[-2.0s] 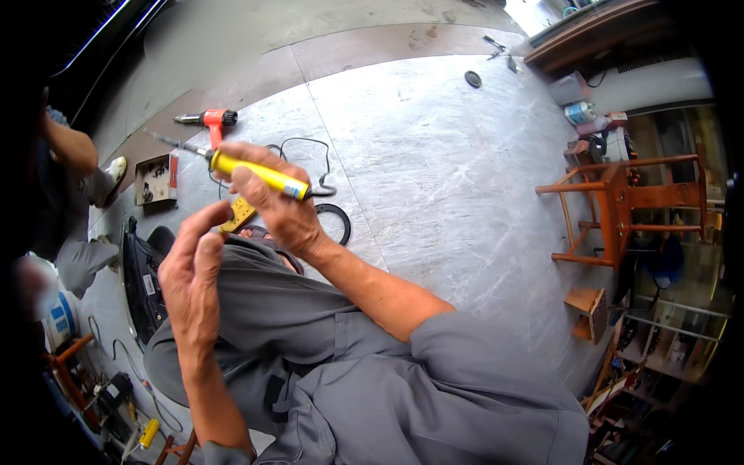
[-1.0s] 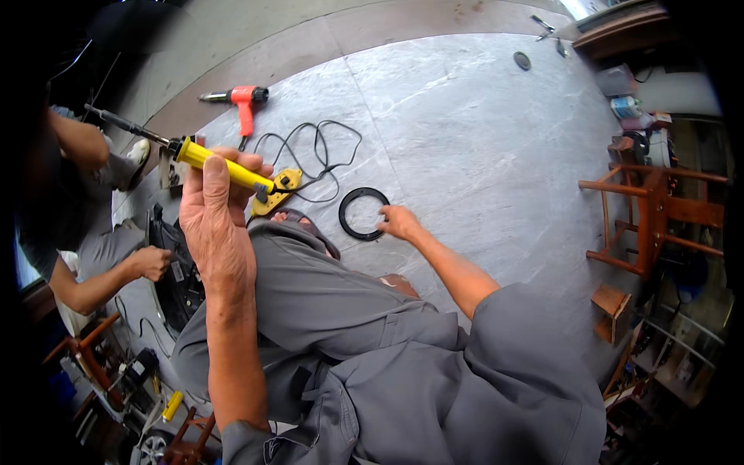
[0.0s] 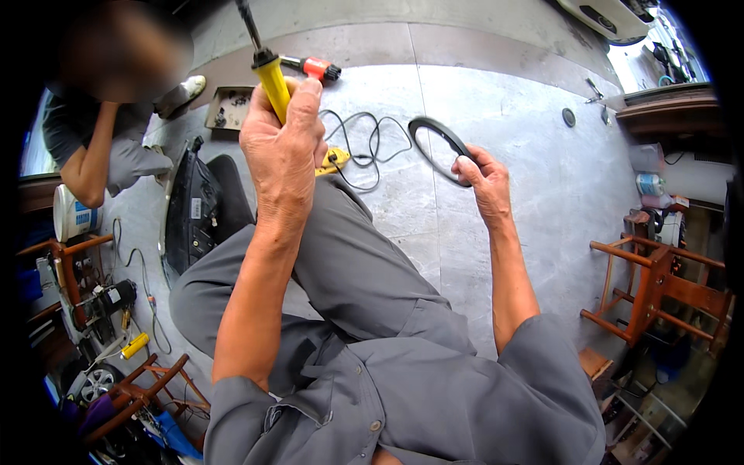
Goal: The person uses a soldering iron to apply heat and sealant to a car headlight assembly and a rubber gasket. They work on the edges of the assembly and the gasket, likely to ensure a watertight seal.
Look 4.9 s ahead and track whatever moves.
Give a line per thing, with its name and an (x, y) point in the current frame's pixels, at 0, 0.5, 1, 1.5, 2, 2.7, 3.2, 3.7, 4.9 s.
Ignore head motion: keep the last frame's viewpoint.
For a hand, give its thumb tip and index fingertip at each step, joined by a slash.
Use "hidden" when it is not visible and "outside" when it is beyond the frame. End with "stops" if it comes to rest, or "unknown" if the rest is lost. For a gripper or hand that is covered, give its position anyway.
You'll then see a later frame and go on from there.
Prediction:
yellow soldering iron: (271, 77) (162, 207) (181, 238) (208, 227) (217, 194) (223, 163) (238, 170) (214, 153) (292, 134)
black ring gasket: (443, 151) (240, 134) (198, 204) (193, 195) (181, 251) (201, 268) (207, 261) (190, 307) (223, 264)
left hand: (311, 80)/(314, 92) (181, 194)/(215, 182) (194, 228)/(205, 221) (237, 227)/(213, 208) (181, 257)/(197, 235) (161, 277)/(182, 257) (179, 273)/(183, 265) (164, 316)/(177, 307) (217, 288)/(227, 282)
right hand: (453, 162)/(451, 153) (291, 205)/(245, 206) (262, 231)/(243, 222) (208, 242)/(207, 221) (215, 216)/(217, 198) (209, 193)/(219, 188) (225, 200)/(230, 186) (201, 185)/(219, 164) (304, 123)/(293, 132)

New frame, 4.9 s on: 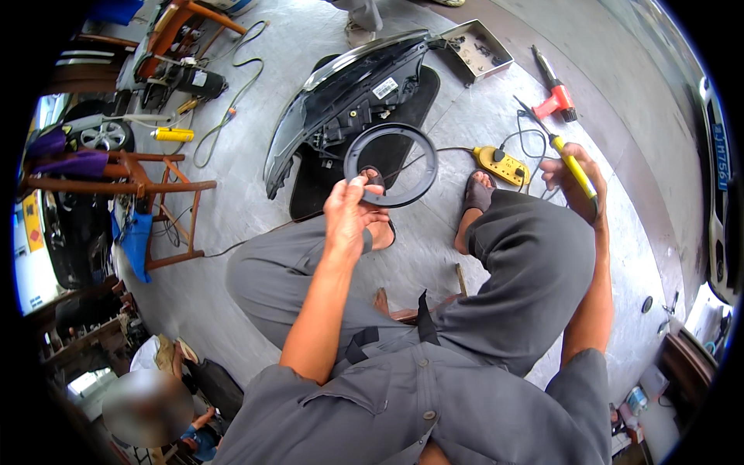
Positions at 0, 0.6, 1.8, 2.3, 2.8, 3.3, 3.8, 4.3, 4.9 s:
yellow soldering iron: (564, 150) (552, 133) (522, 125) (508, 117) (505, 116) (501, 118) (501, 114) (498, 109) (498, 102)
black ring gasket: (391, 165) (449, 125) (460, 132) (464, 122) stops
left hand: (360, 177)/(368, 180) (434, 137)/(433, 143) (439, 135)/(433, 144) (458, 136)/(453, 99) (455, 145)/(456, 101) (456, 146)/(456, 101) unknown
right hand: (582, 157)/(565, 150) (590, 141)/(556, 121) (542, 120)/(519, 123) (506, 116)/(507, 111) (502, 117)/(503, 111) (497, 118)/(497, 111) (496, 113)/(497, 108) (491, 106)/(492, 105) (494, 102)/(494, 102)

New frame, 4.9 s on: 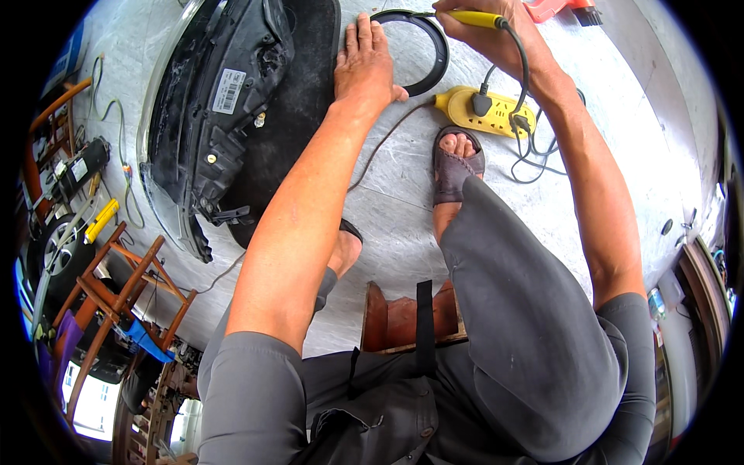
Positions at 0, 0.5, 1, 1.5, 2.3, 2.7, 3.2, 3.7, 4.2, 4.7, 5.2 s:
yellow soldering iron: (458, 16) (460, 29) (464, 34) (451, 12) (465, 9) (456, 41) (460, 39) (456, 29) (460, 27) (458, 25) (451, 19)
left hand: (401, 87)/(375, 21) (411, 87)/(366, 27) (412, 87)/(365, 28) (410, 86)/(364, 29) (412, 93)/(366, 34) stops
right hand: (449, 20)/(448, 17) (451, 29)/(451, 26) (450, 35)/(454, 23) (439, 14)/(444, 17) (450, 5)/(451, 13) (443, 40)/(447, 31) (445, 37)/(447, 31) (443, 27)/(454, 37) (449, 25)/(457, 31) (446, 23)/(455, 29) (440, 20)/(444, 22)

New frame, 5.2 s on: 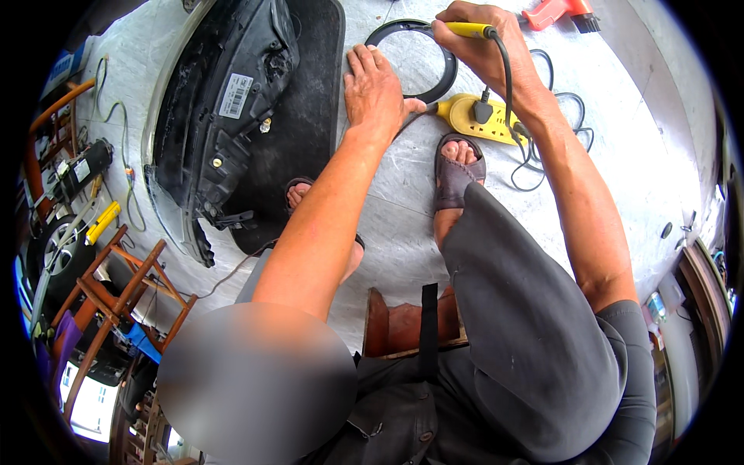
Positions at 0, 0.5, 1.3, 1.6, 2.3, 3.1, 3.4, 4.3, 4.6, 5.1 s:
yellow soldering iron: (453, 28) (468, 25) (472, 54) (466, 53) (457, 49) (444, 74) (449, 72) (451, 71) (463, 61) (479, 48)
right hand: (443, 29)/(447, 31) (457, 24)/(458, 29) (462, 51)/(463, 42) (457, 53)/(459, 43) (445, 48)/(445, 40) (437, 80)/(437, 64) (445, 80)/(442, 62) (443, 72)/(441, 58) (453, 61)/(453, 48) (467, 43)/(464, 41)

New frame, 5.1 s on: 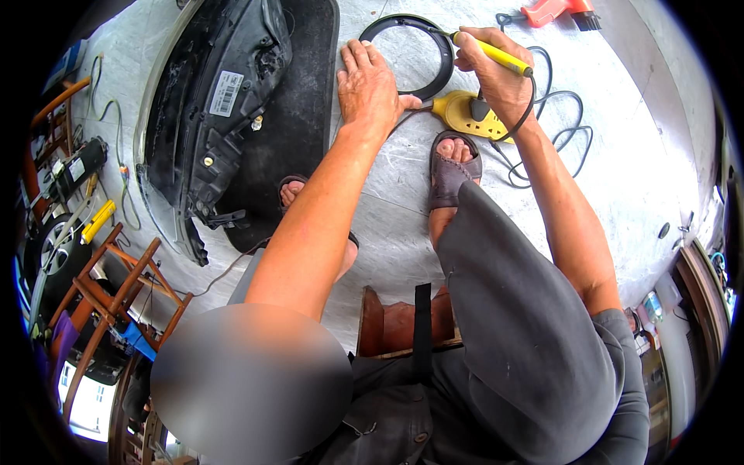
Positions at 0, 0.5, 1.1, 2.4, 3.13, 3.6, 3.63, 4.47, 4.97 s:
yellow soldering iron: (475, 44) (481, 39) (478, 24) (487, 33) (487, 32) (480, 38) (481, 37) (481, 35) (489, 31)
right hand: (463, 39)/(460, 37) (476, 34)/(469, 29) (473, 20)/(465, 16) (487, 29)/(476, 25) (487, 31)/(474, 23) (480, 38)/(468, 29) (482, 37)/(469, 28) (480, 36)/(469, 24) (485, 35)/(478, 20)

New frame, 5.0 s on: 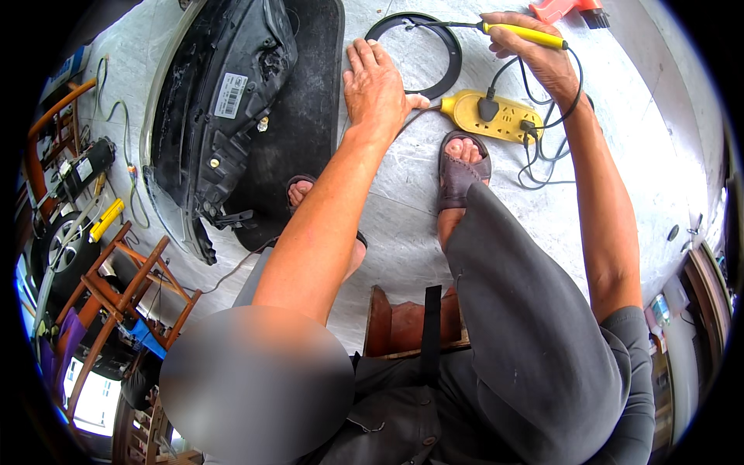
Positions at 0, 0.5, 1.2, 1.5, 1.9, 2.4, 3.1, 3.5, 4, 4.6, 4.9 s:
yellow soldering iron: (498, 29) (496, 28) (497, 34) (511, 36) (499, 37) (496, 39) (498, 56) (463, 50) (409, 45) (397, 44) (397, 44)
right hand: (494, 33)/(486, 18) (491, 31)/(486, 18) (498, 36)/(487, 23) (506, 37)/(498, 25) (496, 38)/(487, 28) (492, 39)/(484, 29) (510, 52)/(481, 39) (475, 46)/(441, 33) (419, 37)/(397, 32) (401, 36)/(385, 33) (403, 36)/(386, 35)

